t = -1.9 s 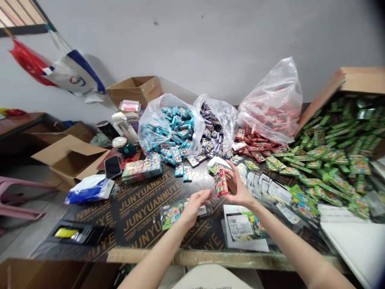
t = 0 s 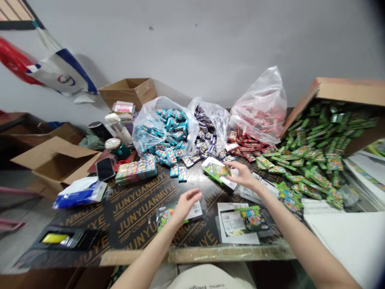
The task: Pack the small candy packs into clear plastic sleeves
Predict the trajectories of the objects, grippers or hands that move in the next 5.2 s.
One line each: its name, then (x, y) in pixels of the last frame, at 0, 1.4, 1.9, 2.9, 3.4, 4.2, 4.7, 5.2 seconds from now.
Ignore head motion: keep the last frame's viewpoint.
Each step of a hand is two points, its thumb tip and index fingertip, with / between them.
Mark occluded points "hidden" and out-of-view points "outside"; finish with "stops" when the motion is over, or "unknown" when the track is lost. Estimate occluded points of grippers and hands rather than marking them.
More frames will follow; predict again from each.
clear plastic sleeve with printed card: (179, 214) (200, 216) (201, 223) (204, 225) (205, 226) (204, 228) (203, 227) (184, 219)
left hand: (200, 197)/(201, 193) (199, 201)/(195, 193) (194, 196)/(195, 194) (203, 202)/(209, 201) (206, 203)/(208, 202) (202, 204)/(202, 204) (205, 202)/(202, 201) (185, 218)/(188, 199)
right hand: (229, 177)/(226, 165) (211, 186)/(217, 178) (208, 193)/(207, 186) (233, 195)/(229, 192) (235, 204)/(235, 205) (205, 196)/(210, 197) (199, 198)/(204, 196) (232, 203)/(234, 203)

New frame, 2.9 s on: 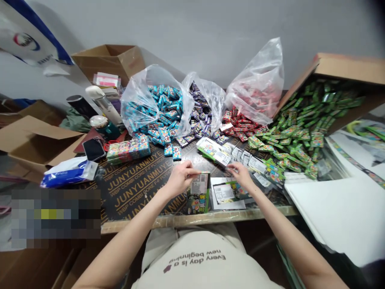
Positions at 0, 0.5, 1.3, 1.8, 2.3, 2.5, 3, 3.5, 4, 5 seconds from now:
clear plastic sleeve with printed card: (198, 193) (199, 193) (198, 194) (197, 194) (179, 191) (175, 187) (191, 183) (192, 195) (191, 196) (188, 197)
left hand: (198, 174)/(203, 173) (200, 175)/(202, 174) (196, 177)/(196, 176) (199, 174)/(196, 174) (180, 191)/(183, 174) (186, 206)/(193, 190) (190, 169)/(191, 162) (196, 175)/(195, 172) (193, 179)/(197, 175) (191, 176)/(189, 177)
right hand: (225, 169)/(222, 167) (227, 178)/(227, 179) (200, 167)/(204, 169) (194, 171)/(198, 169) (224, 177)/(226, 177) (223, 180)/(224, 180) (225, 174)/(226, 173) (200, 171)/(203, 162) (204, 168)/(203, 164) (188, 175)/(188, 163)

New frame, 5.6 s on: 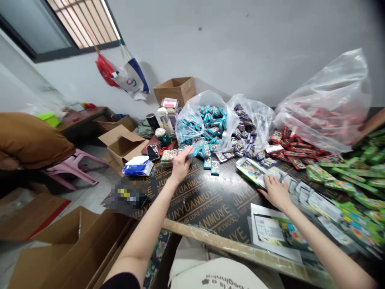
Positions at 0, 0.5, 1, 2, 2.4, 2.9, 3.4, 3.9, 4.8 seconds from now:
clear plastic sleeve with printed card: (254, 172) (253, 171) (237, 200) (236, 214) (228, 203) (238, 205) (243, 207) (243, 200) (247, 211)
left hand: (192, 159)/(195, 150) (205, 164)/(198, 151) (240, 197)/(247, 195) (186, 159)/(188, 143) (226, 194)/(231, 181) (241, 208)/(245, 199) (238, 198)/(236, 202) (242, 210)/(240, 197) (243, 193)/(243, 190)
right hand: (259, 185)/(264, 175) (260, 182)/(257, 172) (245, 187)/(249, 174) (248, 204)/(248, 206) (240, 196)/(239, 198) (249, 192)/(251, 182) (244, 195)/(241, 191) (248, 195)/(246, 187) (257, 193)/(251, 189)

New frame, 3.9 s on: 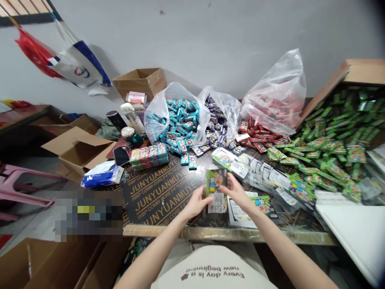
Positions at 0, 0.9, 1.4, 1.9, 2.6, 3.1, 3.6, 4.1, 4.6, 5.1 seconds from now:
clear plastic sleeve with printed card: (217, 191) (219, 202) (220, 204) (202, 196) (174, 192) (182, 189) (183, 192) (183, 192) (189, 193) (185, 195)
blue candy pack: (192, 162) (192, 162) (192, 162) (192, 162) (201, 173) (208, 189) (209, 190) (203, 183) hidden hidden
left hand: (217, 200)/(215, 188) (216, 184)/(216, 182) (218, 191)/(220, 191) (186, 181)/(186, 179) (190, 204)/(192, 178) (198, 202)/(198, 173) (199, 203)/(199, 177) (200, 200)/(192, 174) (200, 202)/(207, 180) (204, 203)/(208, 188)
right hand: (221, 185)/(220, 177) (228, 182)/(223, 179) (229, 187)/(225, 185) (214, 199)/(211, 187) (201, 183)/(199, 163) (212, 199)/(201, 179) (212, 200)/(200, 178) (207, 193)/(208, 170) (232, 151)/(239, 137) (220, 181)/(219, 159)

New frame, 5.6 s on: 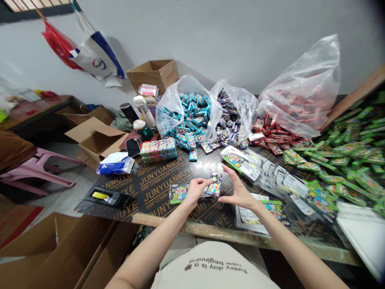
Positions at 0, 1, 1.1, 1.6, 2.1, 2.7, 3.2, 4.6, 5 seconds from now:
clear plastic sleeve with printed card: (189, 192) (198, 192) (198, 191) (199, 189) stops
purple candy pack: (215, 185) (222, 193) (222, 193) hidden hidden hidden hidden hidden hidden
red candy pack: hidden hidden hidden hidden hidden (253, 146) (218, 174) (228, 188) hidden
bunch of red candy packs: hidden hidden hidden hidden hidden (253, 152) (231, 183) hidden (233, 178)
left hand: (213, 180)/(212, 186) (209, 206)/(211, 178) (210, 205)/(210, 177) (212, 198)/(213, 175) (207, 195)/(209, 180) (226, 184)/(223, 168) (218, 168)/(216, 172) (213, 202)/(210, 174) (211, 198)/(212, 175)
right hand: (220, 194)/(223, 168) (227, 204)/(219, 180) (225, 204)/(219, 179) (253, 158)/(260, 149) (271, 129)/(276, 130) (248, 154)/(251, 137) (227, 190)/(227, 172) (224, 206)/(227, 176) (279, 167)/(295, 159)

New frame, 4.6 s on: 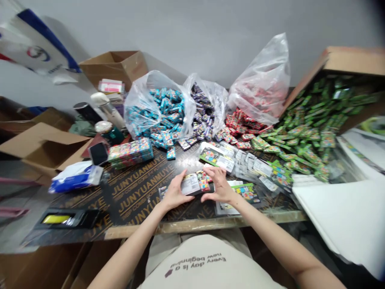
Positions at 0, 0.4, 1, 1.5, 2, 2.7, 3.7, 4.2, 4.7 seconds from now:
clear plastic sleeve with printed card: (182, 187) (180, 188) (172, 192) (168, 196) (171, 194) (194, 193) (193, 200) (197, 198) (198, 199)
green candy pack: hidden hidden (262, 146) (200, 179) (207, 184) hidden hidden hidden hidden
left hand: (192, 197)/(186, 170) (191, 194)/(189, 171) (192, 190)/(189, 171) (200, 176)/(199, 178) (187, 202)/(186, 174) (190, 176)/(190, 173) (194, 176)/(192, 175) (194, 178)/(193, 180) (195, 181)/(201, 179)
right hand: (201, 199)/(202, 170) (247, 154)/(259, 145) (254, 151)/(268, 139) (208, 193)/(207, 174) (208, 193)/(207, 171) (206, 166)/(208, 162) (202, 175)/(201, 174) (205, 176)/(203, 176) (236, 177)/(234, 178)

